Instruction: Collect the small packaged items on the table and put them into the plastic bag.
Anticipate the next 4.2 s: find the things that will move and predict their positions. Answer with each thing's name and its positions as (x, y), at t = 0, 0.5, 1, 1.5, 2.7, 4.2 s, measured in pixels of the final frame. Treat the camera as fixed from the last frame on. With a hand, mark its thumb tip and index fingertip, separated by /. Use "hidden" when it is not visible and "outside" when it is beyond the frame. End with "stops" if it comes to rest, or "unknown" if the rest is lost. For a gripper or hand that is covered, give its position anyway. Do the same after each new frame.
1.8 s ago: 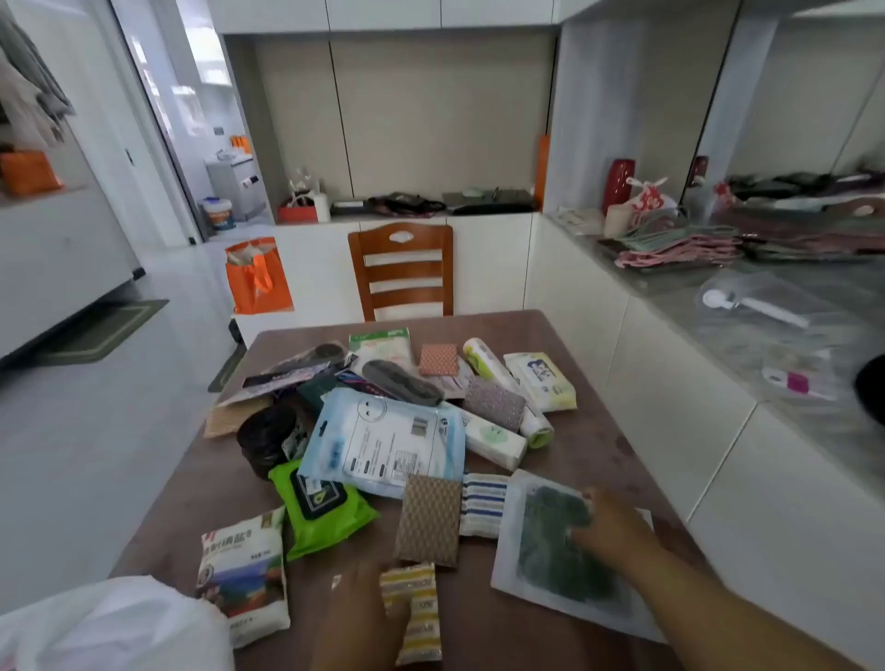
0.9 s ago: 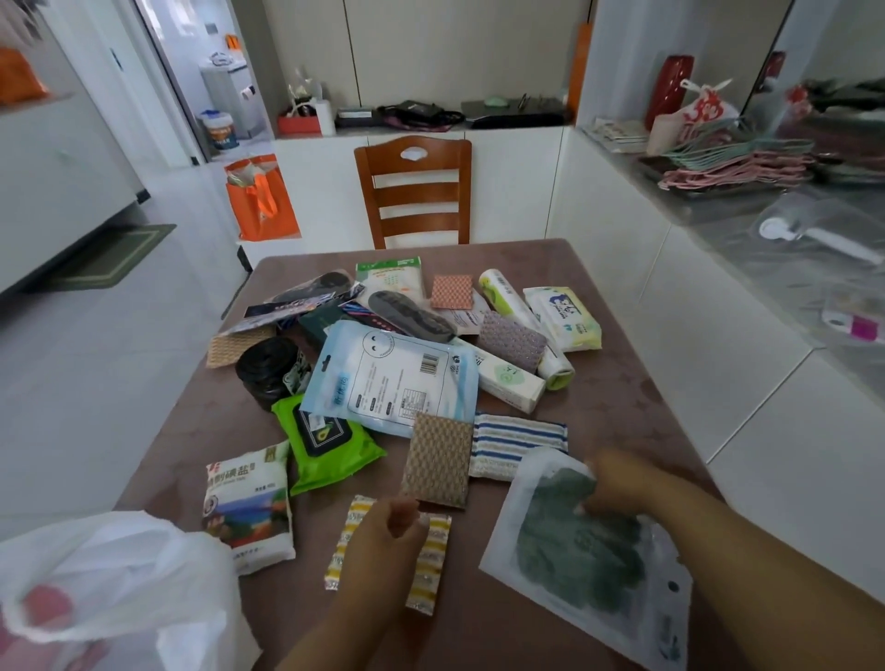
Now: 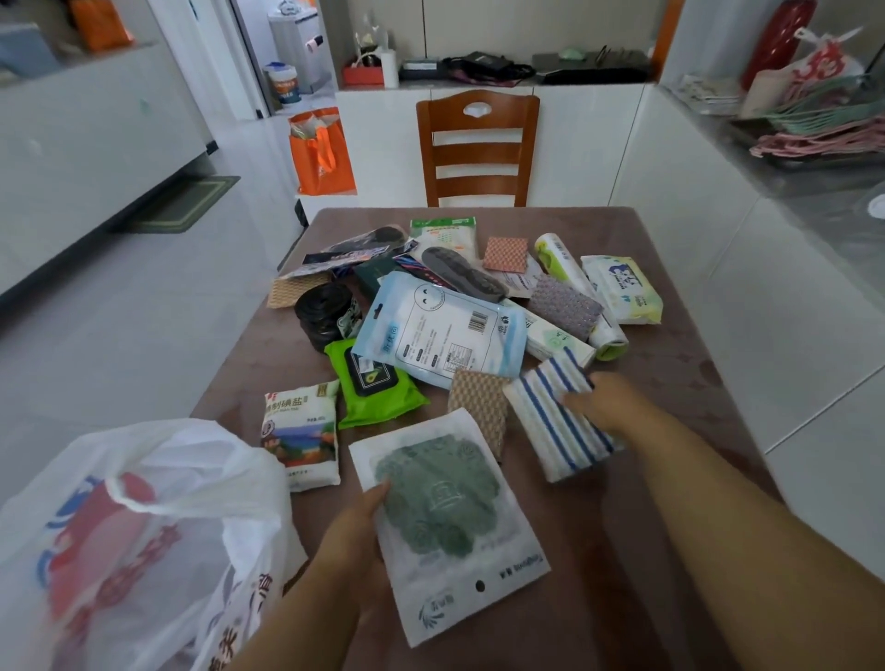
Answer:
white pouch with green flower-shaped item: (447, 517) (414, 515) (362, 523) (395, 545) outside (149, 646)
blue striped sponge: (559, 415) (391, 543) (322, 568) (371, 564) outside hidden
yellow striped sponge: (432, 467) (429, 461) (426, 457) (463, 394) (212, 664) hidden
brown woven sponge: (480, 405) (480, 405) (461, 418) hidden hidden hidden
left hand: (391, 482)/(412, 487) (382, 500)/(379, 487) (305, 533)/(314, 493) (362, 515)/(362, 498) (212, 507)/(292, 505) (149, 442)/(204, 451)
right hand: (555, 397)/(577, 396) (487, 417)/(499, 432) (435, 467)/(457, 469) (475, 378)/(468, 382) (323, 601)/(314, 538) (333, 436)/(334, 452)

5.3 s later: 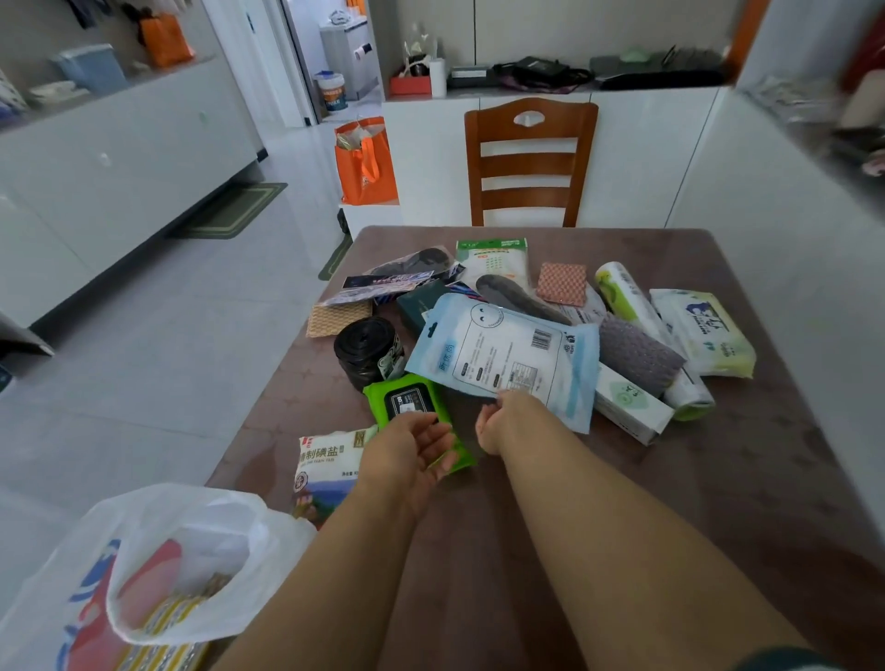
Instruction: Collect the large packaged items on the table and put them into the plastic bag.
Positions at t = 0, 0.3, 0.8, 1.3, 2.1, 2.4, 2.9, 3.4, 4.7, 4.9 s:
light blue flat package: (506, 360) (536, 376) (494, 371) (476, 366) (507, 332) (495, 335) (495, 336) (504, 334) (504, 346) (502, 348)
packaged black eye mask: (517, 297) (517, 297) (533, 309) (546, 270) (520, 331) (513, 343) (509, 344) (490, 371) (465, 365) (465, 356)
packaged black eye mask: (371, 291) (371, 291) (371, 291) (371, 291) (371, 291) (406, 282) (468, 227) (523, 327) (528, 333) (556, 319)
packaged black eye mask: (418, 264) (418, 264) (418, 264) (418, 264) (418, 264) (418, 264) (422, 264) (427, 263) (470, 305) (522, 319)
left hand: (433, 419)/(443, 421) (399, 386)/(405, 393) (464, 367)/(468, 361) (442, 350)/(451, 352) (432, 261)/(435, 283) (394, 255)/(406, 267) (443, 233)/(441, 235) (444, 234)/(441, 256) (485, 257)/(491, 248) (489, 299)/(495, 287)
right hand: (506, 402)/(491, 398) (572, 380)/(568, 365) (541, 289)/(561, 291) (573, 257)/(568, 266) (530, 322)/(524, 324) (519, 332)/(514, 329) (535, 318)/(518, 326) (530, 318)/(533, 319) (580, 293)/(535, 307) (540, 309)/(523, 317)

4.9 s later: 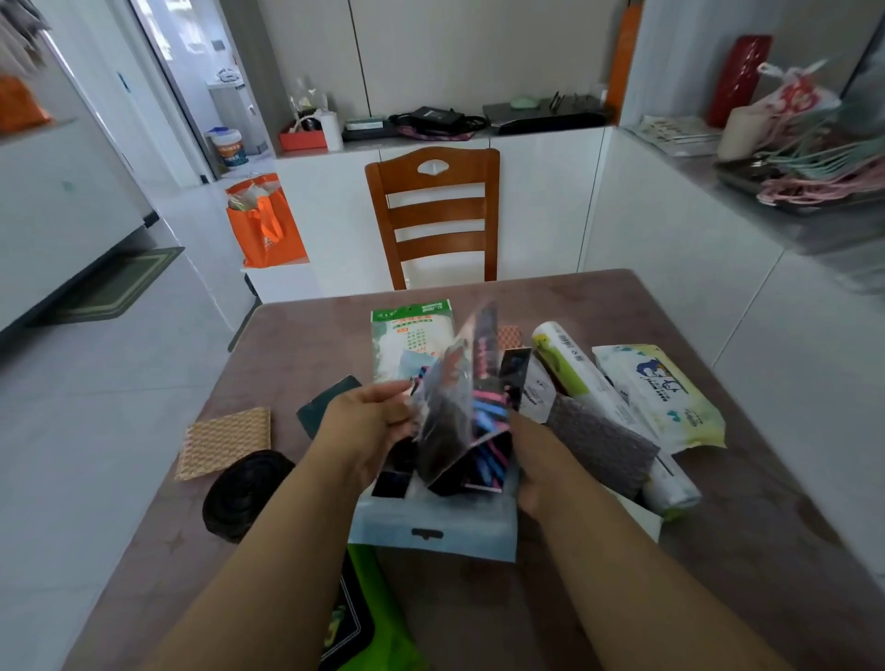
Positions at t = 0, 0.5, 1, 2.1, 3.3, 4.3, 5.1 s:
light blue flat package: (437, 491) (436, 499) (381, 453) (401, 503) outside hidden outside
packaged black eye mask: (396, 473) (377, 471) (358, 469) (400, 497) hidden hidden hidden
packaged black eye mask: (498, 401) (505, 423) (404, 419) hidden hidden hidden hidden
packaged black eye mask: (459, 404) (450, 418) (375, 396) (427, 423) outside outside outside
white pouch with printed label: (538, 387) (538, 387) (506, 394) (380, 427) outside hidden outside
left hand: (411, 410)/(417, 391) (422, 388)/(398, 390) (367, 399)/(358, 412) (308, 380)/(368, 410) outside unknown
right hand: (478, 408)/(460, 418) (471, 431)/(468, 422) (493, 419)/(484, 421) (451, 439)/(454, 430) outside unknown

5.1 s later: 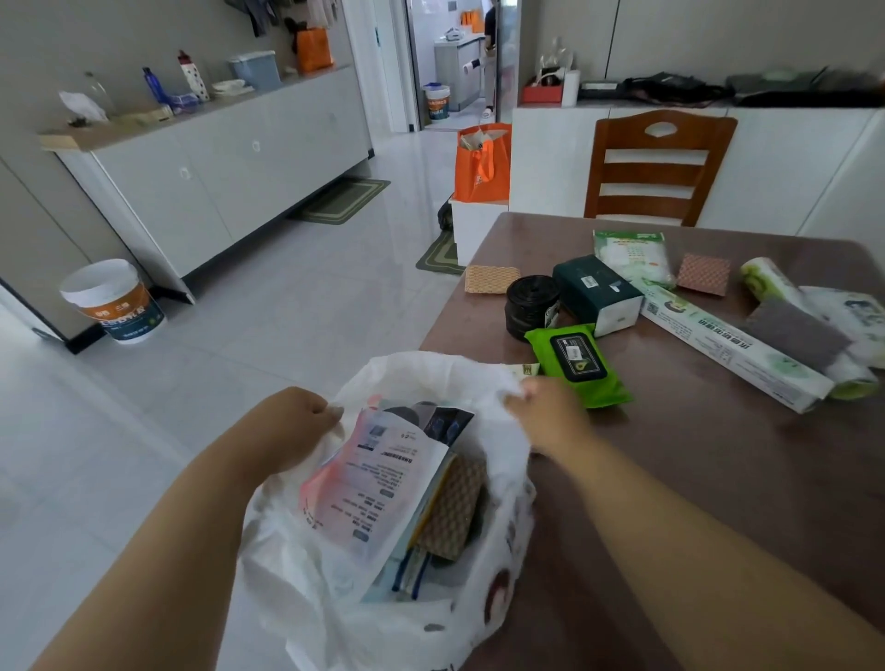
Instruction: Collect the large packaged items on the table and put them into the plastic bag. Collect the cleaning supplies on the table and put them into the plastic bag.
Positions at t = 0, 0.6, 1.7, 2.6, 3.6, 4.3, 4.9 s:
purple-grey sponge: (794, 335) (794, 335) (782, 322) (663, 260) (641, 245) (609, 265) (603, 257)
pink woven sponge: (704, 274) (704, 274) (704, 274) (704, 274) (670, 231) (635, 249) (622, 227)
white plastic shopping bag: (390, 512) (398, 485) (462, 366) hidden hidden hidden hidden
left hand: (338, 401)/(335, 431) (395, 342)/(367, 368) (728, 312)/(707, 325) (676, 238)/(669, 244) (607, 195)/(606, 219) (504, 287)/(503, 269) (631, 198)/(623, 212)
right hand: (501, 388)/(519, 410) (552, 345)/(542, 389) (816, 311)/(847, 306) (724, 275)/(723, 284) (677, 230)/(667, 237) (637, 242)/(635, 253) (629, 216)/(624, 228)

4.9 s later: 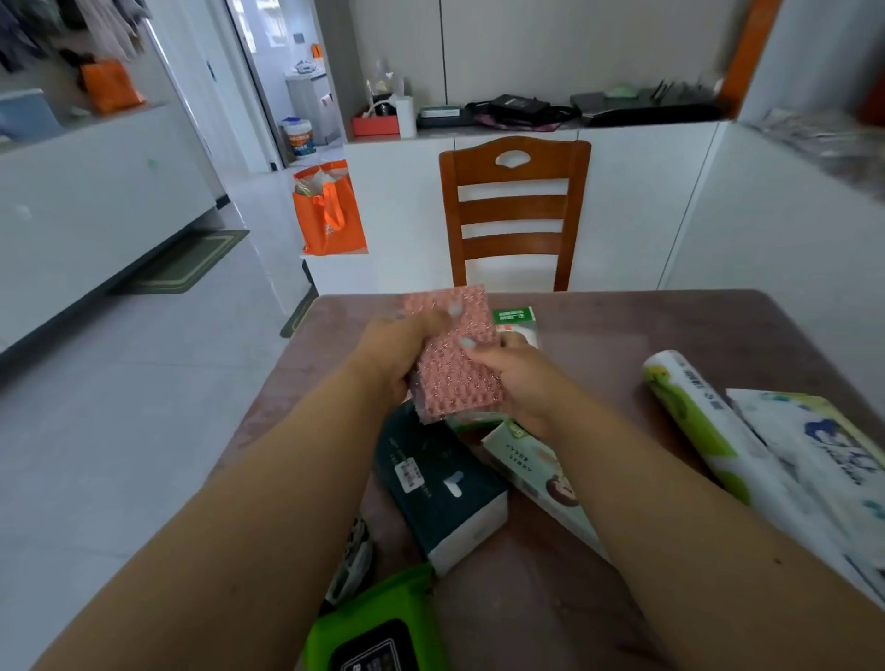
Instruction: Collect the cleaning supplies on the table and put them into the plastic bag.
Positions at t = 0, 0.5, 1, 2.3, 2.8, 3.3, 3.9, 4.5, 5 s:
purple-grey sponge: (440, 394) (418, 384) (537, 422) hidden hidden hidden hidden hidden hidden
pink woven sponge: (454, 351) (437, 347) (570, 399) hidden hidden hidden hidden hidden hidden
green and white disposable gloves pack: (506, 353) (497, 358) (537, 401) hidden hidden hidden hidden outside outside
left hand: (455, 307)/(451, 325) (440, 309)/(420, 325) (586, 345)/(534, 348) unknown
right hand: (460, 332)/(463, 342) (514, 362)/(529, 366) (675, 317)/(575, 376) unknown

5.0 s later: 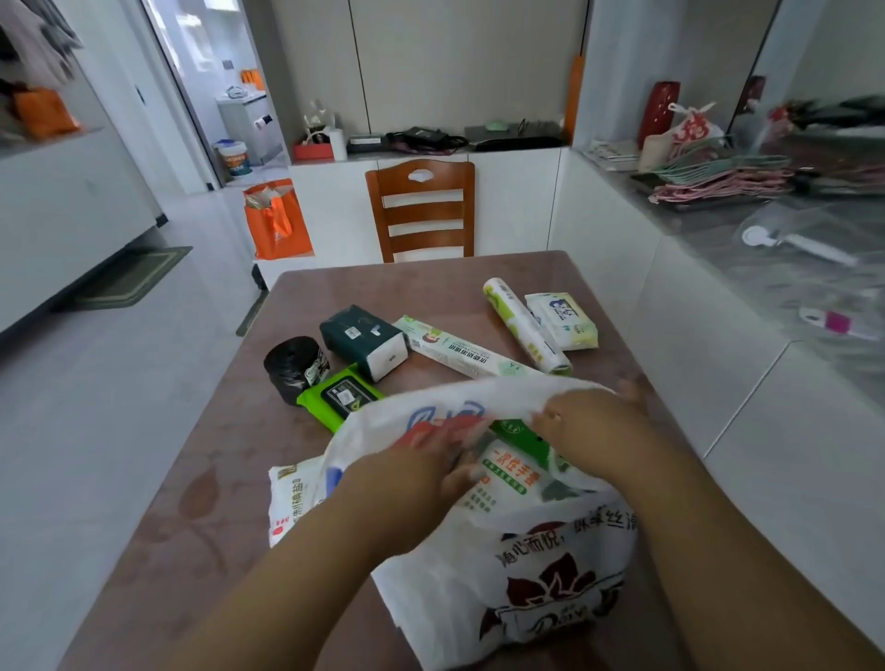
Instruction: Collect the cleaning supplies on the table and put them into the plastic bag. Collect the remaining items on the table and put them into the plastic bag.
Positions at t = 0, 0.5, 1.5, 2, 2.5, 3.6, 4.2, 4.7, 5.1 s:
white plastic shopping bag: (491, 526) (488, 506) (490, 478) (490, 478) (490, 478) (490, 478) (490, 478) (506, 509) (503, 514)
bright green wipes pack: (343, 398) (343, 398) (345, 402) (374, 283) (485, 296) (483, 314) (447, 276) (497, 335) (490, 386)
white and yellow wipes pack: (561, 320) (561, 320) (561, 320) (561, 320) (561, 320) (546, 321) (492, 239) (554, 320) (541, 364)
left hand: (482, 465)/(473, 442) (278, 297)/(325, 332) (343, 386)/(349, 406) (368, 268)/(377, 277) (484, 283)/(485, 291) (483, 303)/(483, 310) (437, 238)/(458, 257) (429, 316)/(443, 364) (410, 328)/(437, 379)
right hand: (525, 402)/(543, 422) (411, 321)/(420, 339) (356, 369)/(367, 382) (414, 257)/(412, 283) (536, 286)/(549, 295) (537, 313)/(555, 316) (504, 220)/(487, 229) (558, 300)/(542, 284) (528, 357)/(517, 342)

